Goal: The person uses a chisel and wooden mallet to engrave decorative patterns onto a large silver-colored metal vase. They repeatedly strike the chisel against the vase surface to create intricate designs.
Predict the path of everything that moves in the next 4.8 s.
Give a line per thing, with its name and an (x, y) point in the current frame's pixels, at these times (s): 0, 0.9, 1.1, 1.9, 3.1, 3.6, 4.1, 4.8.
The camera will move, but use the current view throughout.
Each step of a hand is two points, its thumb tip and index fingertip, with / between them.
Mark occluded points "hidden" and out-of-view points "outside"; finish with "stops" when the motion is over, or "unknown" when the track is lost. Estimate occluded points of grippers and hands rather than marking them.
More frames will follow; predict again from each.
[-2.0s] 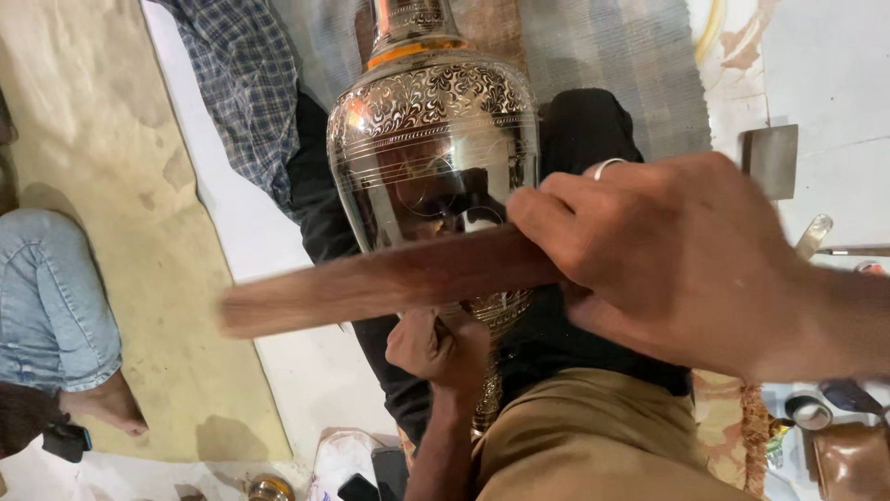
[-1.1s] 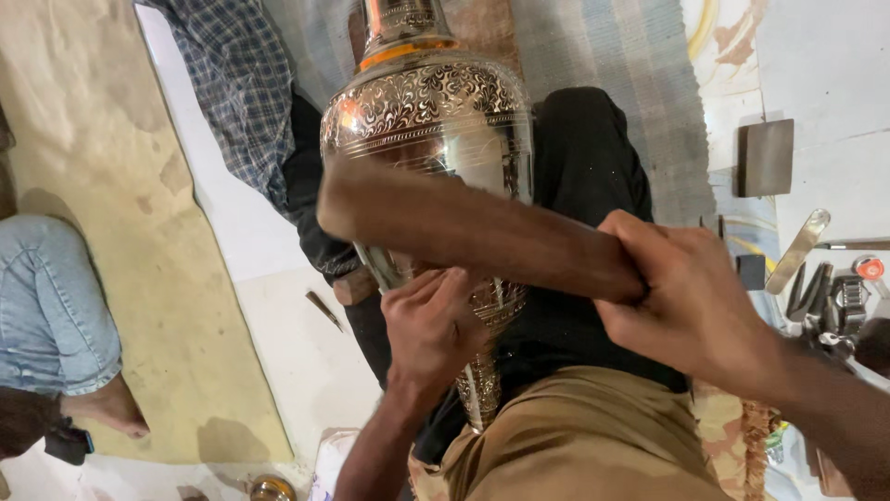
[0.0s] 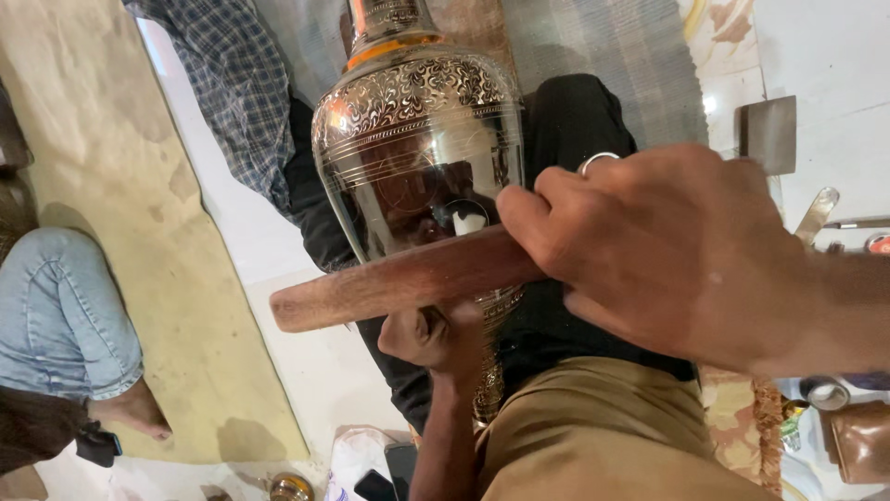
wooden mallet stick: (424, 276) (566, 213) (582, 248) (476, 216) (416, 241) (568, 229) (646, 258) (506, 162)
small metal chisel: (428, 323) (502, 235) (509, 253) hidden (430, 297) (465, 278) (506, 255) (454, 223)
left hand: (439, 279)/(444, 284) (460, 266)/(506, 221) (465, 257)/(529, 235) (442, 279)/(443, 234) (437, 276)/(438, 240) (455, 270)/(496, 221) (448, 254)/(527, 240) (429, 268)/(440, 218)
right hand: (550, 277)/(522, 212) (594, 309)/(608, 286) (587, 320)/(606, 302) (618, 271)/(618, 231) (579, 245)/(563, 192) (652, 310)/(658, 278) (606, 326)/(623, 312) (663, 242)/(654, 193)

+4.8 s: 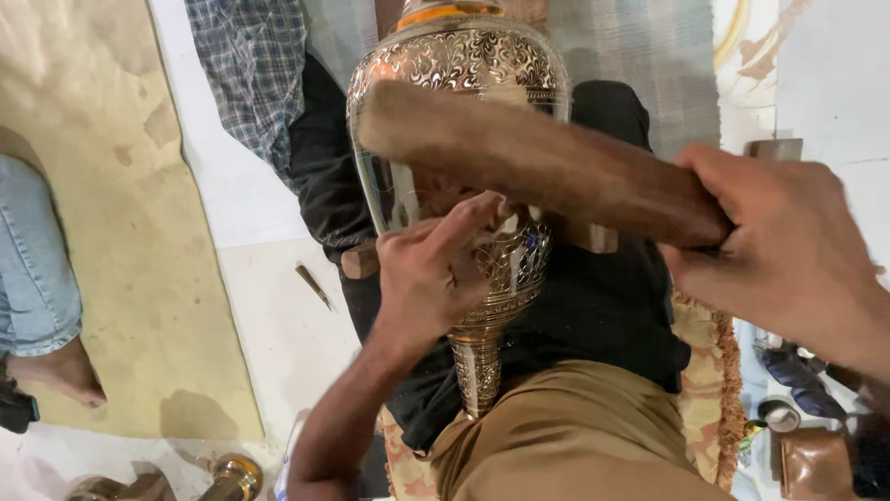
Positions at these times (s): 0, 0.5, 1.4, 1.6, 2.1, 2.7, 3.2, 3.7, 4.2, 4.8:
wooden mallet stick: (545, 164) (419, 206) (350, 216) (424, 240) (430, 205) (608, 242) (668, 147) (459, 202) (413, 224) (420, 230)
small metal chisel: (498, 214) (452, 283) (441, 290) (441, 293) (481, 267) (532, 234) (514, 215) (451, 278) (450, 282) (435, 286)
left hand: (463, 257)/(488, 207) (452, 258)/(464, 220) (441, 264)/(422, 229) (443, 267)/(427, 234) (459, 255)/(476, 227) (467, 243)/(554, 212) (465, 249)/(511, 194) (446, 256)/(451, 224) (447, 249)/(445, 234) (436, 243)/(418, 225)
right hand: (688, 259)/(688, 213) (584, 233)/(586, 175) (575, 244)/(537, 176) (581, 238)/(553, 176) (631, 227)/(625, 185) (614, 324)/(635, 302) (663, 274)/(682, 248) (646, 227)/(637, 169) (592, 225)/(578, 168) (596, 215)/(561, 153)

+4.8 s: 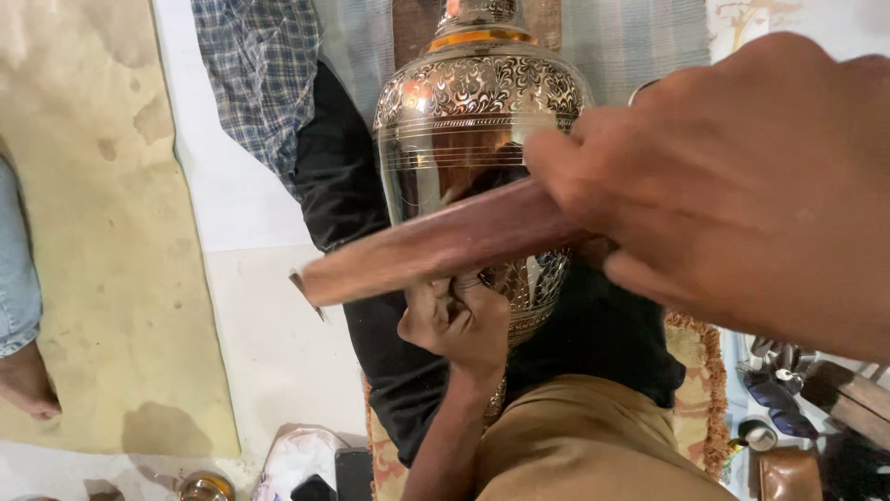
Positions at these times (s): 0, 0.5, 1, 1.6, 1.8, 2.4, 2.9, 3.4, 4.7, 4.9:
wooden mallet stick: (452, 242) (488, 201) (626, 241) (593, 192) (530, 167) (437, 242) (373, 231) (456, 184) (504, 137) (475, 126)
small metal chisel: (452, 299) (498, 270) (543, 241) (520, 227) (482, 230) (456, 295) (436, 289) (440, 264) (479, 223) (439, 256)
left hand: (453, 257)/(440, 237) (471, 253)/(485, 235) (476, 246)/(560, 218) (479, 262)/(519, 206) (468, 258)/(482, 208) (458, 266)/(455, 246) (440, 253)/(431, 235) (446, 239)/(458, 217) (452, 257)/(469, 209) (443, 247)/(439, 224)
right hand: (628, 239)/(598, 179) (679, 232)/(670, 189) (620, 332)/(635, 308) (686, 280)/(688, 244) (697, 252)/(689, 210) (605, 235)/(596, 181) (584, 231)/(561, 176) (632, 202)/(621, 154) (669, 244)/(667, 202) (630, 233)/(648, 194)

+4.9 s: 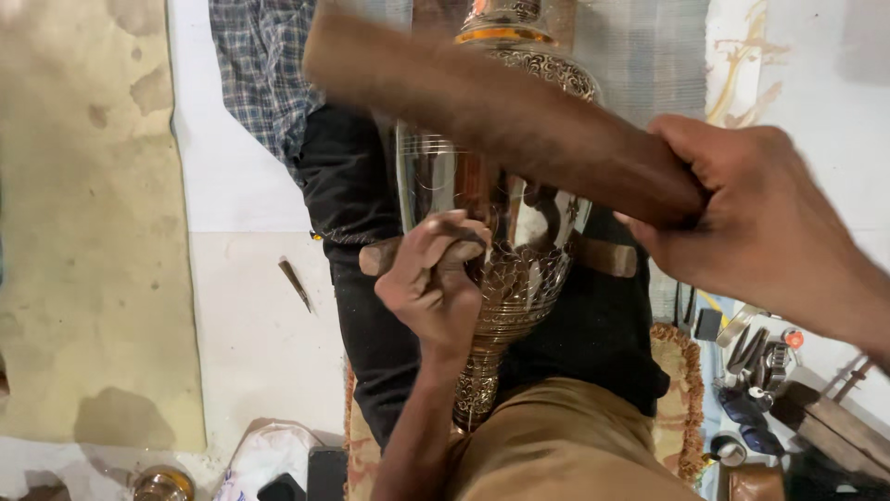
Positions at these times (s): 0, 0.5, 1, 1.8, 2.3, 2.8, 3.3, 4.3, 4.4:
wooden mallet stick: (503, 118) (586, 187) (554, 201) (533, 221) (549, 234) (634, 211) (631, 249) (538, 161) (606, 224)
small metal chisel: (459, 239) (502, 246) (474, 282) (468, 298) (519, 264) (569, 230) (575, 240) hidden hidden
left hand: (462, 231)/(463, 207) (499, 244)/(500, 214) (475, 260)/(485, 228) (494, 254)/(477, 257) (506, 258)/(503, 247) (515, 263)/(566, 215) (515, 257)/(574, 223) (496, 257)/(515, 219) (495, 257)/(520, 224)
right hand: (643, 234)/(663, 198) (608, 288)/(646, 216) (689, 276)/(643, 198) (674, 289)/(616, 215) (647, 256)/(604, 221) (675, 320)/(698, 243) (632, 351)/(674, 294) (697, 295)/(694, 212) (691, 292)/(665, 204)

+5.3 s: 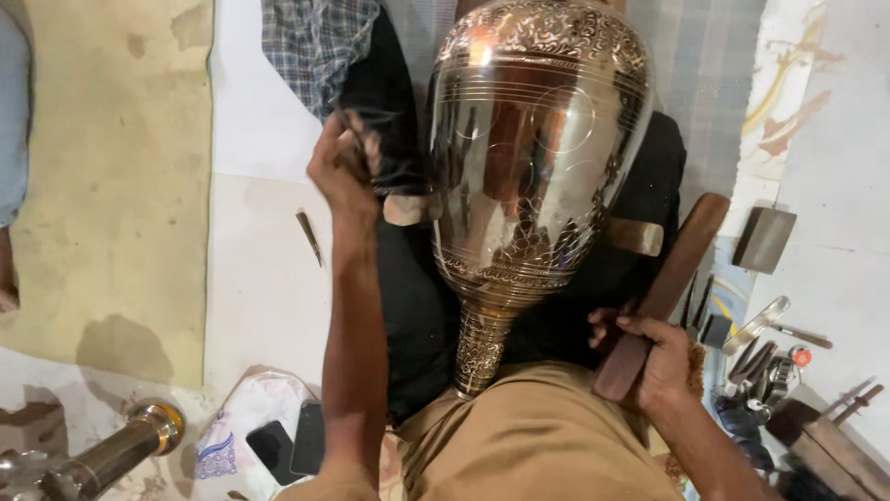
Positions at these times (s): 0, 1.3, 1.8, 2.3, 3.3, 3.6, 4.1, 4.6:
wooden mallet stick: (662, 296) (622, 313) (634, 298) (691, 225) (578, 215) (491, 221) (536, 233) (642, 201)
small metal chisel: (353, 139) hidden (383, 95) (365, 303) (489, 236) (480, 281) (480, 283) (577, 233)
large engraved silver vase: (535, 142) (554, 144) (525, 147) stops
left hand: (341, 127)/(359, 121) (450, 59)/(485, 72) (408, 104)/(388, 98) (384, 284)/(373, 300) (493, 243)/(488, 219) (482, 254)/(479, 237) (495, 255)/(499, 252) (524, 243)/(586, 221)
right hand: (626, 322)/(617, 312) (608, 330)/(582, 319) (608, 326)/(601, 321) (625, 283)/(634, 268) (628, 299)/(655, 236) (624, 273)/(591, 210) (655, 271)/(561, 217) (674, 303)/(696, 251)

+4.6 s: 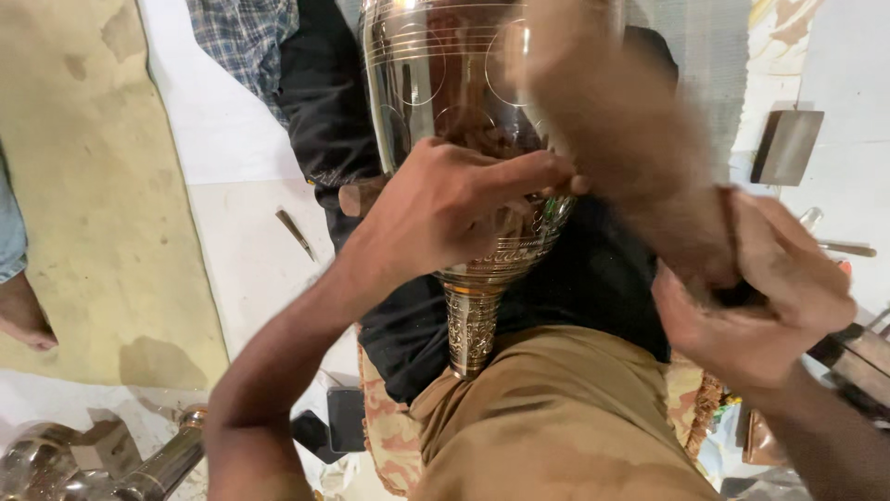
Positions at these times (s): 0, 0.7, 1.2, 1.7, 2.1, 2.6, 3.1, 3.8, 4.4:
wooden mallet stick: (633, 146) (649, 250) (579, 163) (699, 131) (678, 218) (685, 236) (743, 193) (576, 113) (517, 113)
small metal chisel: (556, 188) (568, 223) (497, 210) (418, 196) (580, 170) (596, 210) (595, 194) (545, 166) hidden
left hand: (498, 202)/(565, 174) (518, 186)/(618, 204) (490, 228)/(522, 178) (455, 197)/(423, 170) (519, 188)/(596, 146) (531, 190)/(626, 188) (546, 178)/(620, 168) (503, 201)/(542, 146) (475, 210)/(509, 163)
right hand: (668, 263)/(694, 203) (632, 306)/(685, 284) (694, 268)/(689, 159) (662, 241)/(697, 139) (610, 307)/(632, 263) (602, 284)/(629, 290) (625, 274)/(657, 255) (657, 230)/(671, 173) (680, 224)/(684, 166)

